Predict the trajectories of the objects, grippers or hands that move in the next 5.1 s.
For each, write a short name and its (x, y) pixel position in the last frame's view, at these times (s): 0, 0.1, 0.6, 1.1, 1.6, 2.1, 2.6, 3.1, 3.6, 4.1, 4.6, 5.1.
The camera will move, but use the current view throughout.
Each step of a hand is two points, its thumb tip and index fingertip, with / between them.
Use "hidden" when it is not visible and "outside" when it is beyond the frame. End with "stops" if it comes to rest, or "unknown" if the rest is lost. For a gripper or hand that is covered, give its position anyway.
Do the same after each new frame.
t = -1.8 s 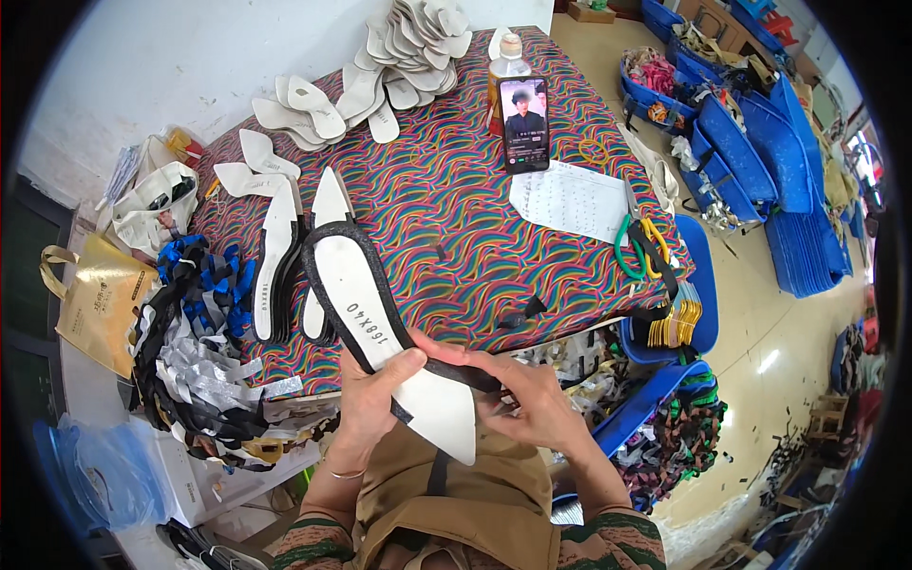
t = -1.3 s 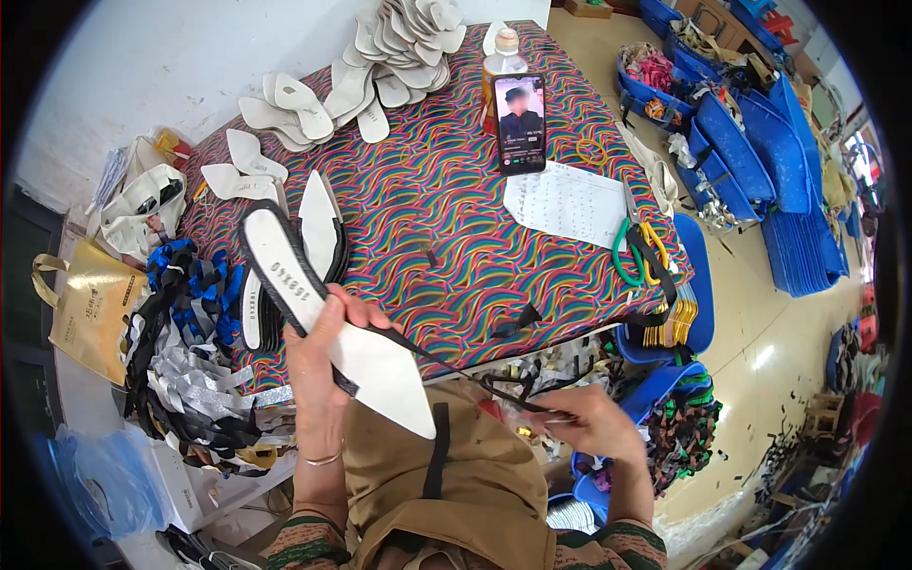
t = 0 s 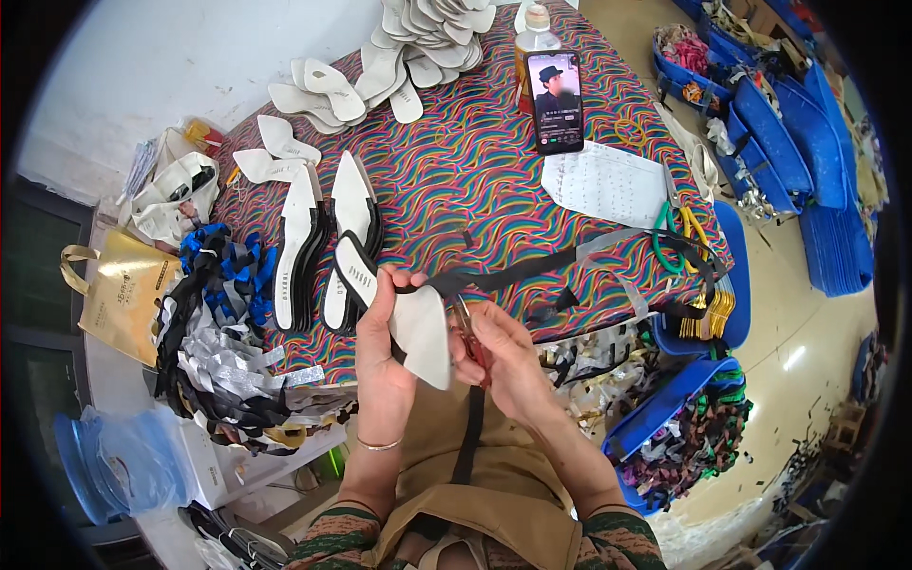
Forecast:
white insole with black edge trim: (390, 305) (395, 312) (397, 318) (392, 316) (401, 324) (426, 329) (460, 356) (484, 383) (470, 363) (477, 376) (450, 394) (325, 306)
red-handled thread snips: (469, 331) (474, 329) (483, 314) (501, 345) (501, 355) (525, 363) (524, 384) (535, 306) (511, 337) (536, 278) (492, 305) (455, 327)
left hand: (377, 274)/(389, 276) (379, 278)/(391, 279) (386, 289)/(395, 286) (414, 303)/(420, 296) (432, 324)/(434, 306) (452, 342)/(455, 310) (482, 364)/(485, 353) (502, 392)/(507, 381) (488, 371)/(493, 358) (446, 336)/(521, 352) (438, 339)/(490, 369) (348, 325)/(350, 291)
right hand: (485, 317)/(461, 321) (482, 309)/(463, 318) (487, 314)/(485, 322) (503, 341)/(493, 322) (479, 350)/(509, 357) (489, 362)/(519, 374) (519, 348)/(529, 365) (497, 310)/(499, 310) (483, 352)/(477, 333) (510, 266)/(504, 278) (472, 329)/(474, 338) (443, 325)/(439, 351)

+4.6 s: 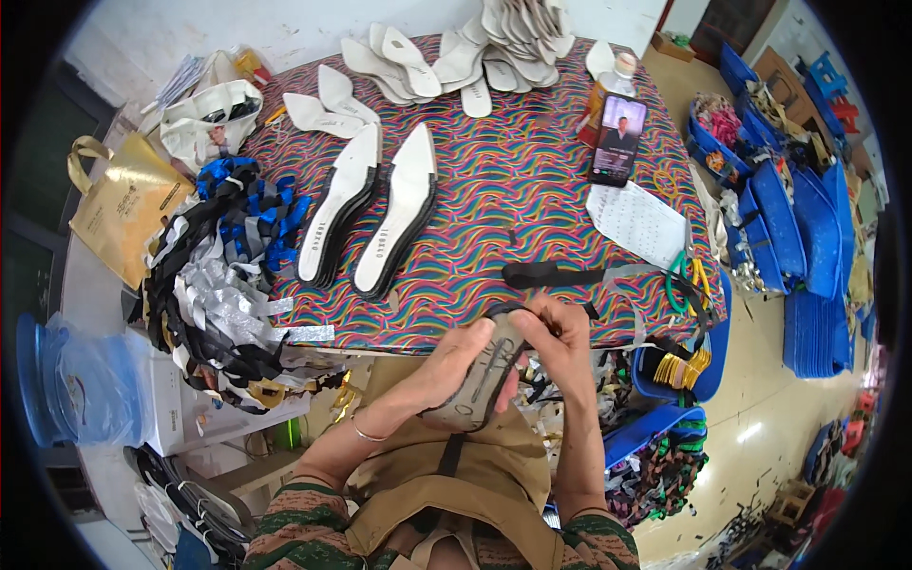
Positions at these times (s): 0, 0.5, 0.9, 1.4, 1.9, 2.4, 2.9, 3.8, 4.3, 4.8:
white insole with black edge trim: (482, 373) (381, 262) (386, 187) (393, 183) (405, 193) (396, 198) (318, 176) hidden hidden hidden
stack of black-trimmed insoles: (402, 214) (402, 214) (402, 214) (408, 193) (410, 206) (398, 197) (318, 188) (324, 222) (361, 238) (283, 264)
stack of black-trimmed insoles: (342, 207) (342, 207) (342, 207) (342, 207) (342, 207) (342, 207) (342, 207) (379, 225) (412, 233) (389, 241)
red-handled thread snips: (537, 298) (497, 314) (474, 192) (445, 193) (464, 188) (479, 183) (458, 197) (488, 214) stops
left hand: (484, 319)/(521, 357) (401, 285)/(410, 253) (406, 247)/(363, 199) (404, 250)/(369, 202) (413, 258)/(385, 208) (416, 255)/(401, 207) (327, 223)/(303, 178) (361, 250)/(364, 222) (402, 250)/(386, 231) (406, 282)/(391, 247)
right hand: (518, 315)/(516, 324) (483, 309)/(471, 332) (449, 197)/(451, 196) (426, 206)/(439, 198) (444, 196)/(437, 191) (450, 186)/(447, 184) (457, 210)/(467, 192) (391, 252)/(411, 212) (421, 249)/(435, 226) (419, 264)/(429, 209)

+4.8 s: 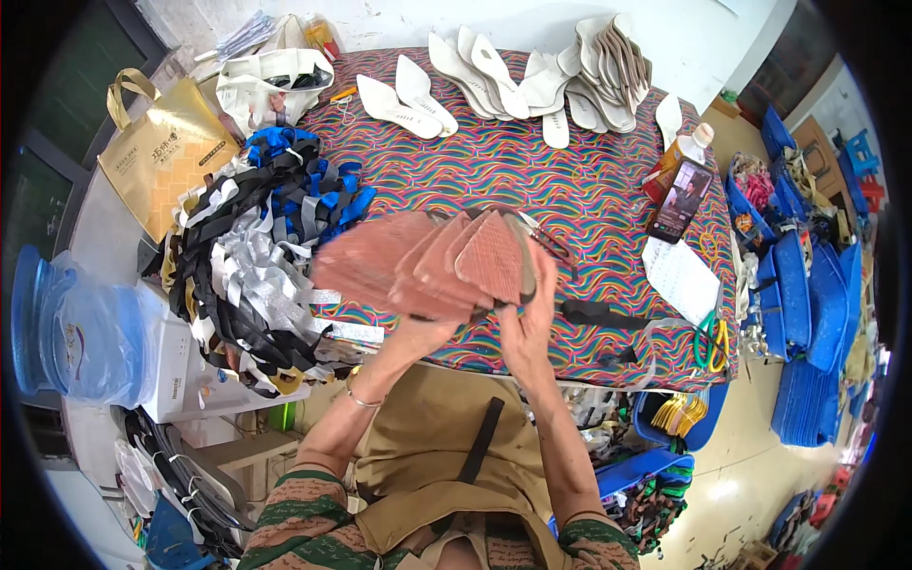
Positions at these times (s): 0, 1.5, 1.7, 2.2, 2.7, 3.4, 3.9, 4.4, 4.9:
stack of black-trimmed insoles: (392, 271) (480, 304) (495, 310) (491, 314) (505, 323) (479, 314) (487, 302) (474, 300) (468, 303)
stack of black-trimmed insoles: (477, 261) (529, 269) (553, 277) (554, 305) (579, 307) (550, 295) (555, 296) (536, 290) (530, 290)
left hand: (475, 300)/(465, 263) (496, 332)/(500, 299) (509, 346)/(509, 304) (467, 277)/(533, 272) (495, 285)/(553, 271) (453, 293)/(476, 274) (468, 286)/(496, 280) (465, 279)/(485, 272) (455, 280)/(470, 266)
right hand: (495, 286)/(518, 236) (556, 295)/(570, 276) (553, 290)/(569, 277) (565, 378)/(567, 357) (567, 363)/(563, 320) (556, 361)/(561, 316) (536, 363)/(555, 313) (521, 359)/(533, 311) (520, 361)/(548, 313)

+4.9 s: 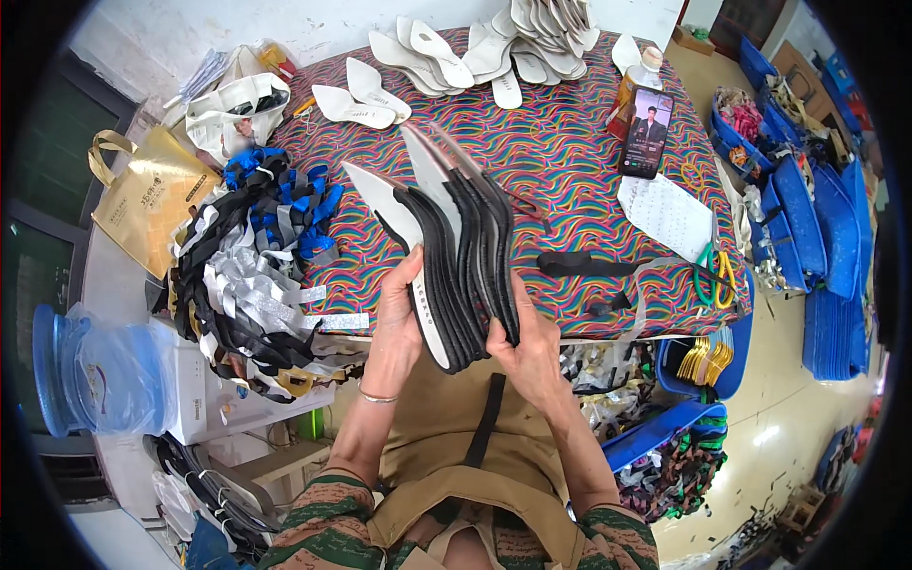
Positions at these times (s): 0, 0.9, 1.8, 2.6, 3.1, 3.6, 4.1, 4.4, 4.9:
stack of black-trimmed insoles: (432, 271) (423, 269) (471, 254) (425, 269) (413, 274) stops
stack of black-trimmed insoles: (482, 245) (467, 240) (485, 208) (428, 235) (404, 243) (413, 239) stops
left hand: (416, 251)/(430, 236) (398, 245)/(424, 233) (478, 274)/(434, 185) (442, 283)/(410, 220) (361, 253)/(365, 236) (368, 245)/(373, 235) (365, 248)/(368, 239) (366, 235)/(368, 225) (368, 245)/(376, 234)
right hand: (499, 322)/(516, 268) (508, 316)/(497, 274) (534, 244)/(523, 220) (462, 290)/(466, 207) (480, 277)/(447, 213) (496, 284)/(454, 231) (484, 282)/(450, 225) (484, 280)/(449, 226) (477, 279)/(445, 227)

